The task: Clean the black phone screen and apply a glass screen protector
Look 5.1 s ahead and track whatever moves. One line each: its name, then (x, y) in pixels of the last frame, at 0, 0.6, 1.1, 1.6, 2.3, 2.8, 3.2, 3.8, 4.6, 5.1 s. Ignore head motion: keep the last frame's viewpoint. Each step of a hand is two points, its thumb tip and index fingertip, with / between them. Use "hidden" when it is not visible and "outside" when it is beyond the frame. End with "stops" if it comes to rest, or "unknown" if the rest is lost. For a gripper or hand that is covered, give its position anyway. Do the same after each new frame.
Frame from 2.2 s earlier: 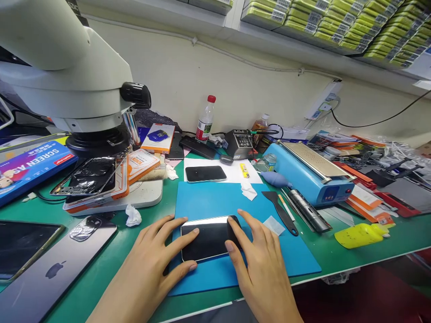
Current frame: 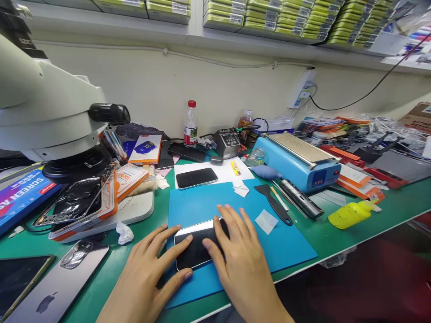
left hand: (182, 265)/(191, 238) (178, 263)/(181, 229) (181, 261)/(183, 229) (182, 263)/(193, 237) (184, 267)/(193, 250) (181, 270)/(198, 251) (181, 264)/(201, 250) (177, 265)/(199, 249) stops
right hand: (209, 237)/(211, 216) (237, 229)/(228, 215) (226, 233)/(220, 214) (237, 214)/(228, 209) (235, 217)/(234, 218) (233, 218)/(233, 218) (234, 217)/(233, 217) (240, 213)/(232, 215) (239, 212)/(231, 214) (236, 210)/(231, 205)

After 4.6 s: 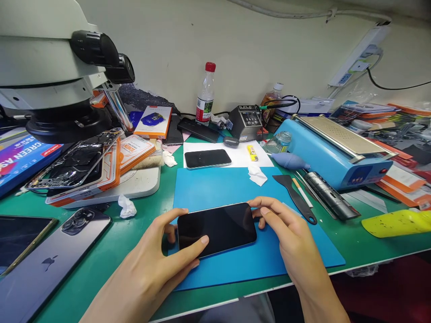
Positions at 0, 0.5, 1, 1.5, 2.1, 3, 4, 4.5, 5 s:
right hand: (261, 204)/(248, 204) (257, 201)/(249, 193) (293, 199)/(292, 187) (275, 203)/(269, 193) (235, 221)/(224, 201) (242, 221)/(234, 200) (248, 218)/(240, 200) (287, 235)/(280, 215) (256, 211)/(255, 208)

